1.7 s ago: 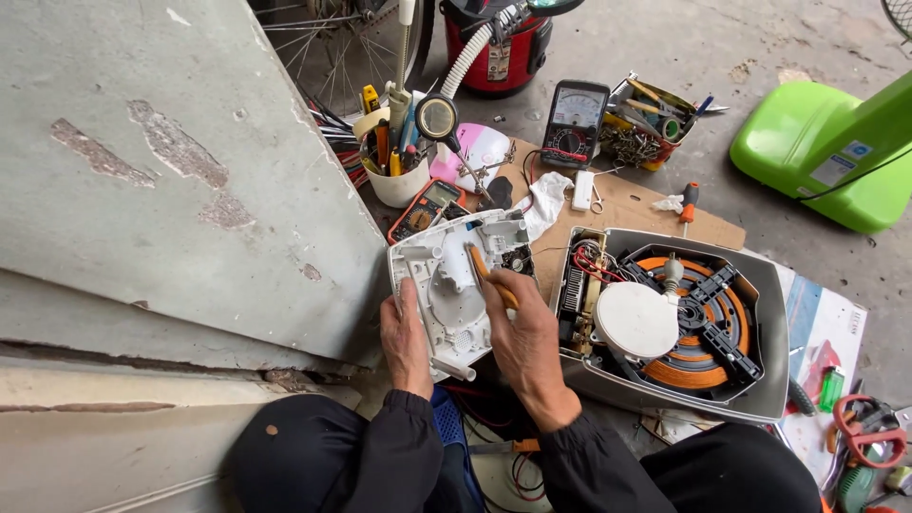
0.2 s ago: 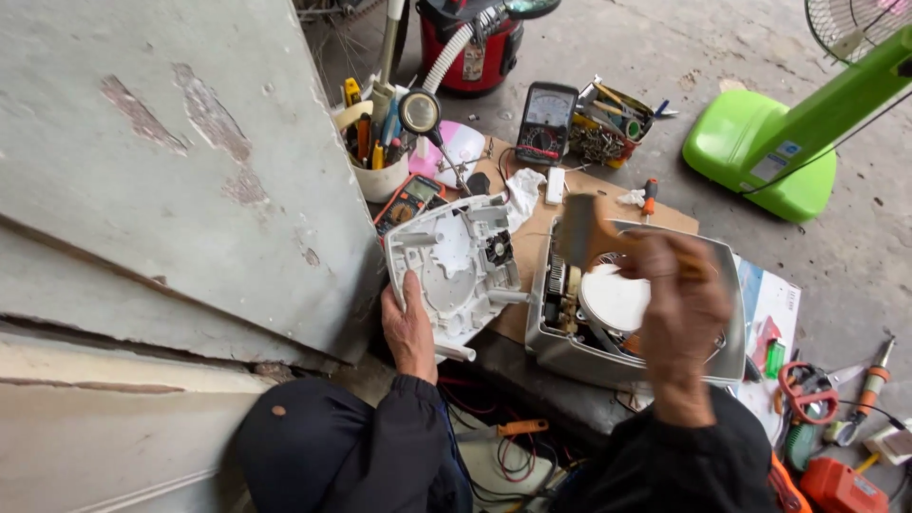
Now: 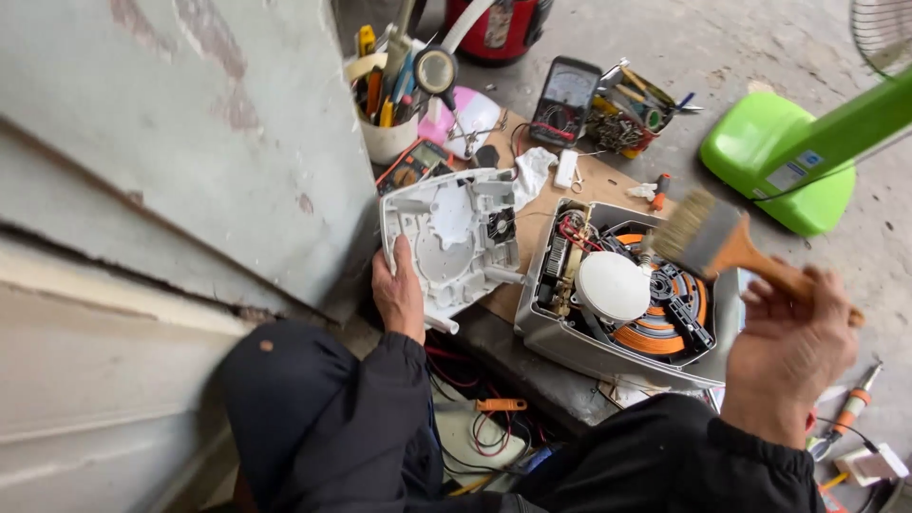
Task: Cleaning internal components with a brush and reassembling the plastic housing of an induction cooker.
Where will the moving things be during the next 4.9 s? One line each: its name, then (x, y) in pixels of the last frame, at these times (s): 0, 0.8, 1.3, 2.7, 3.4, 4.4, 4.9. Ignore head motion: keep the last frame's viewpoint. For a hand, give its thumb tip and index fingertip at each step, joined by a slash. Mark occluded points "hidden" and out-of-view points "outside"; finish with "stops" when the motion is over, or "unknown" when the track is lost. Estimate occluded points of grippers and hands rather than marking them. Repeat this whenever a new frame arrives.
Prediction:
white plastic housing cover: (450, 242) (456, 257) (447, 260) (459, 256) (495, 251) (545, 260) (498, 276)
wooden-handled paintbrush: (738, 252) (740, 302) (728, 288) (721, 305) (741, 314) (574, 288) (578, 318)
left hand: (400, 245)/(400, 247) (347, 249)/(353, 232) (350, 253)/(348, 235) (374, 241)/(384, 255) (419, 249)/(415, 255) (521, 330)/(490, 303) (457, 349)/(413, 303)
right hand: (819, 273)/(806, 267) (818, 313)/(807, 305) (800, 299)/(788, 291) (822, 301)/(794, 299) (852, 312)/(817, 308) (565, 259)/(531, 299) (546, 312)/(540, 313)

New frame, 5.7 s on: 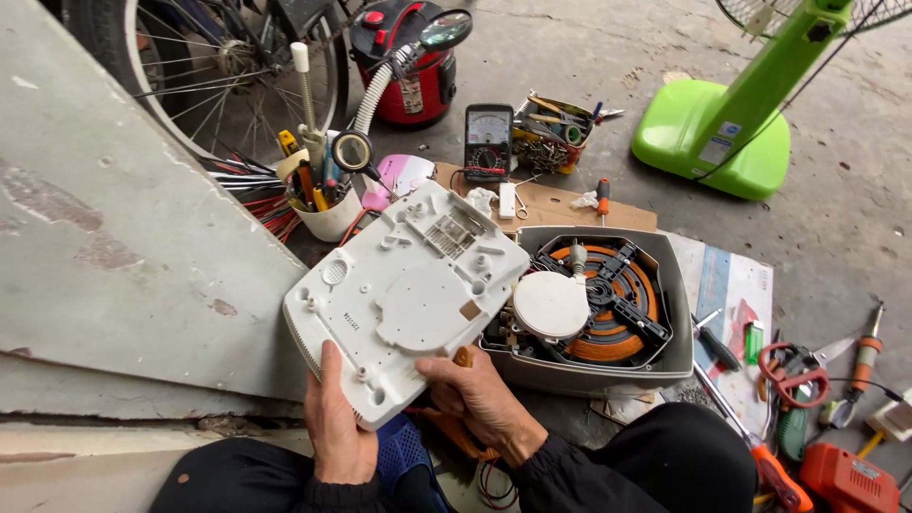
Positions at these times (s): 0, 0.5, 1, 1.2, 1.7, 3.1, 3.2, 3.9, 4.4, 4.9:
white plastic housing cover: (405, 295) (400, 287) (397, 288) (396, 291) (393, 293) (442, 346) (447, 352) (439, 358) (442, 358) (397, 340)
wooden-handled paintbrush: (460, 362) (598, 338) (630, 389) (614, 387) (586, 371) (633, 356) (633, 356) (543, 352) (546, 299) (475, 255)
round white cord reel with plug: (550, 304) (550, 304) (537, 299) (539, 294) (521, 309) (574, 272) stops
left hand: (328, 353)/(336, 335) (317, 342)/(342, 327) (316, 346)/(340, 333) (315, 349)/(341, 334) (314, 351)/(341, 333) (355, 382)/(368, 362) (360, 385)/(371, 365) (388, 393)/(372, 372) (381, 397)/(374, 377) (340, 395)/(334, 378)
right hand: (425, 366)/(433, 368) (555, 330)/(568, 311) (498, 315)/(571, 265) (508, 307)/(567, 268) (493, 342)/(520, 276) (660, 260)/(643, 230) (709, 254)/(688, 232) (616, 317)/(592, 341) (579, 294)/(605, 286) (523, 246)/(542, 237)

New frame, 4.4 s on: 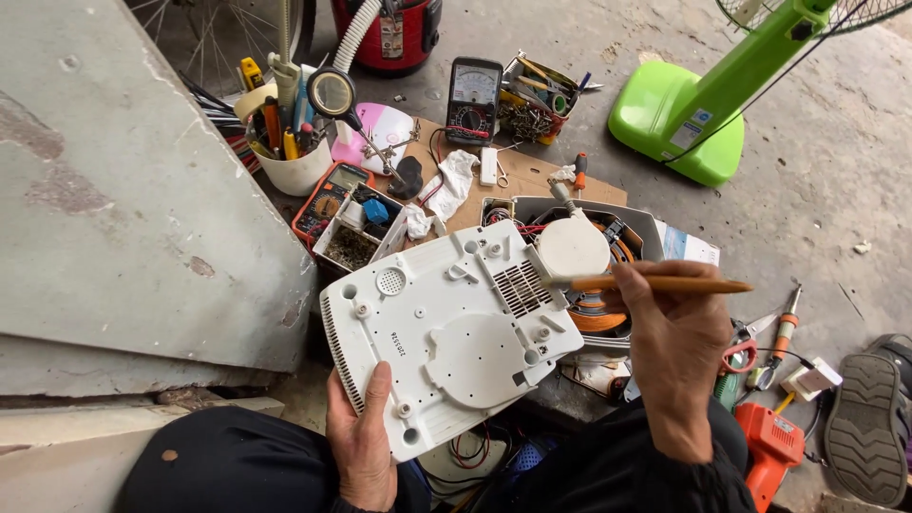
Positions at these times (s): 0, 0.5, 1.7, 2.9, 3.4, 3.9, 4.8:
white plastic housing cover: (445, 335) (398, 313) (402, 279) (393, 272) (387, 283) (378, 285) (387, 279)
wooden-handled paintbrush: (627, 284) (568, 231) (658, 261) (663, 274) (591, 255) (490, 239) (508, 185)
left hand: (381, 375)/(366, 352) (335, 372)/(323, 353) (334, 334)/(329, 319) (332, 317)/(303, 294) (332, 325)/(300, 316) (328, 332)/(307, 330) (337, 335)/(309, 328)
right hand: (616, 278)/(644, 272) (571, 225)/(592, 217) (648, 245)/(659, 244) (664, 260)/(662, 260) (550, 270)/(567, 257) (479, 257)/(483, 243) (506, 188)/(513, 180)

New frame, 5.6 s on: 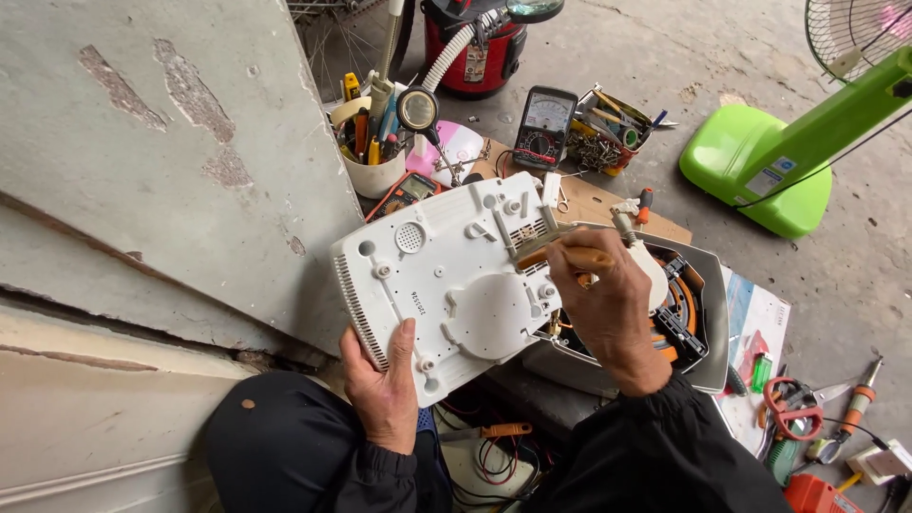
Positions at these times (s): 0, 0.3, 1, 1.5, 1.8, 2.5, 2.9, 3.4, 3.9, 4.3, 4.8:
wooden-handled paintbrush: (559, 252) (561, 255) (584, 271) (567, 279) (628, 229) (603, 275) (587, 265) (595, 266) (592, 230) (587, 235) (570, 238)
right hand: (557, 247)/(568, 261) (558, 255)/(566, 256) (584, 265)/(594, 264) (565, 293)/(568, 272) (607, 256)/(618, 239) (610, 283)/(610, 279) (587, 271)/(589, 262) (614, 252)/(611, 250) (604, 234)/(609, 226) (592, 233)/(591, 228) (586, 234)/(586, 224)

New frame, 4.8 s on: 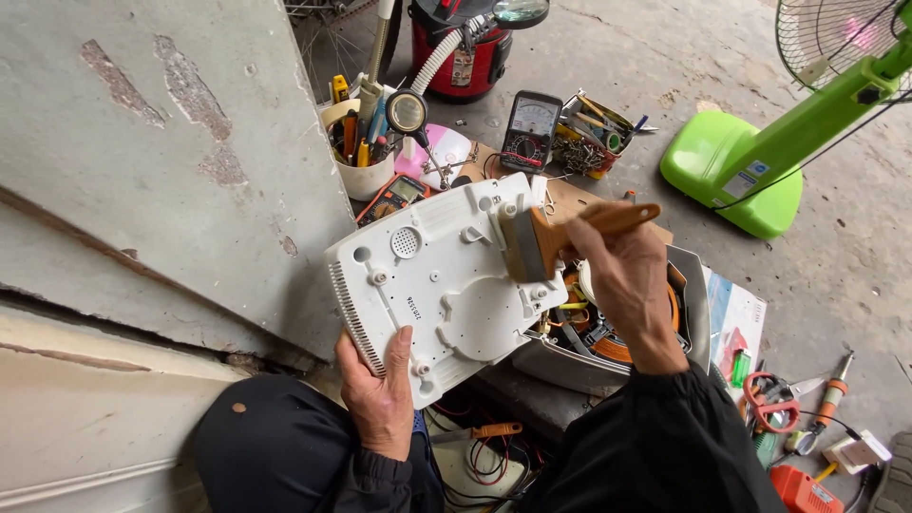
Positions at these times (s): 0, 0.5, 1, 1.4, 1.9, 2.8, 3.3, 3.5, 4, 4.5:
wooden-handled paintbrush: (559, 238) (562, 241) (545, 262) (579, 242) (544, 274) (485, 353) (467, 324) (497, 373) (506, 355) (385, 290)
left hand: (406, 338)/(365, 320) (408, 341)/(367, 322) (408, 339)/(366, 320) (410, 339)/(370, 320) (411, 335)/(371, 317) (369, 337)/(365, 313) (365, 342)/(368, 317) (366, 341)/(367, 317) (353, 343)/(365, 310) (367, 349)/(378, 316)
right hand: (574, 234)/(574, 225) (557, 252)/(563, 255) (541, 272)/(553, 279) (568, 254)/(573, 242) (552, 278)/(557, 290) (488, 383)/(482, 370) (464, 355)/(459, 335) (507, 402)/(504, 383) (526, 367)/(522, 353) (382, 309)/(387, 294)

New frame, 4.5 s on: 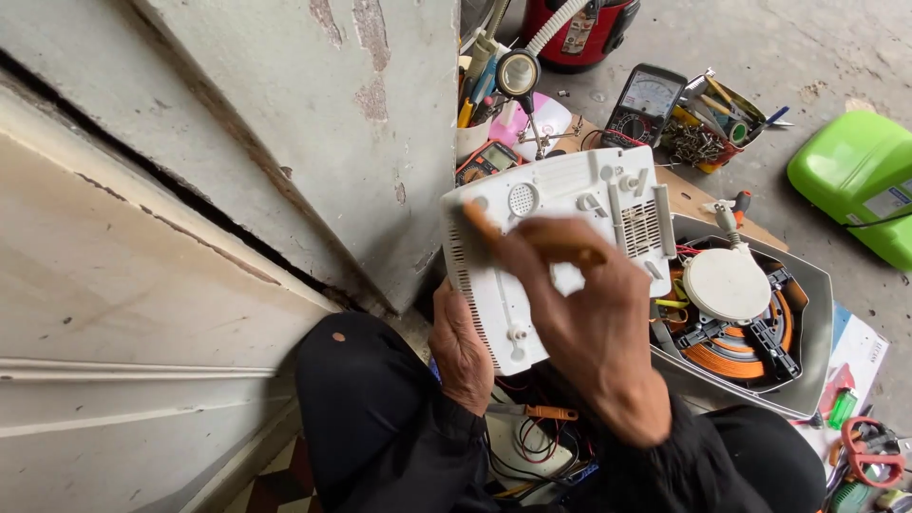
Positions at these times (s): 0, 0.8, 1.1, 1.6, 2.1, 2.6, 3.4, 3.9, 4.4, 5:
white plastic housing cover: (556, 252) (550, 247) (548, 251) (549, 250) (545, 251) (541, 248) (535, 251) (515, 261) (523, 266) (551, 273)
wooden-handled paintbrush: (506, 238) (551, 390) (686, 385) (765, 330) (707, 324) (648, 303) (725, 233) (763, 226) outside (892, 451)
left hand: (457, 301)/(468, 273) (483, 301)/(468, 277) (490, 299)/(458, 270) (496, 293)/(456, 269) (491, 295)/(453, 273) (490, 296)/(445, 271) (490, 300)/(444, 270) (467, 310)/(445, 281) (471, 305)/(451, 269) (472, 309)/(457, 293)
right hand: (500, 256)/(508, 243) (553, 420)/(556, 403) (682, 398)/(678, 388) (748, 330)/(750, 327) (700, 338)/(709, 332) (654, 324)/(659, 316) (712, 246)/(724, 236) (746, 233)/(757, 240) (900, 446)/outside (605, 357)/(572, 359)

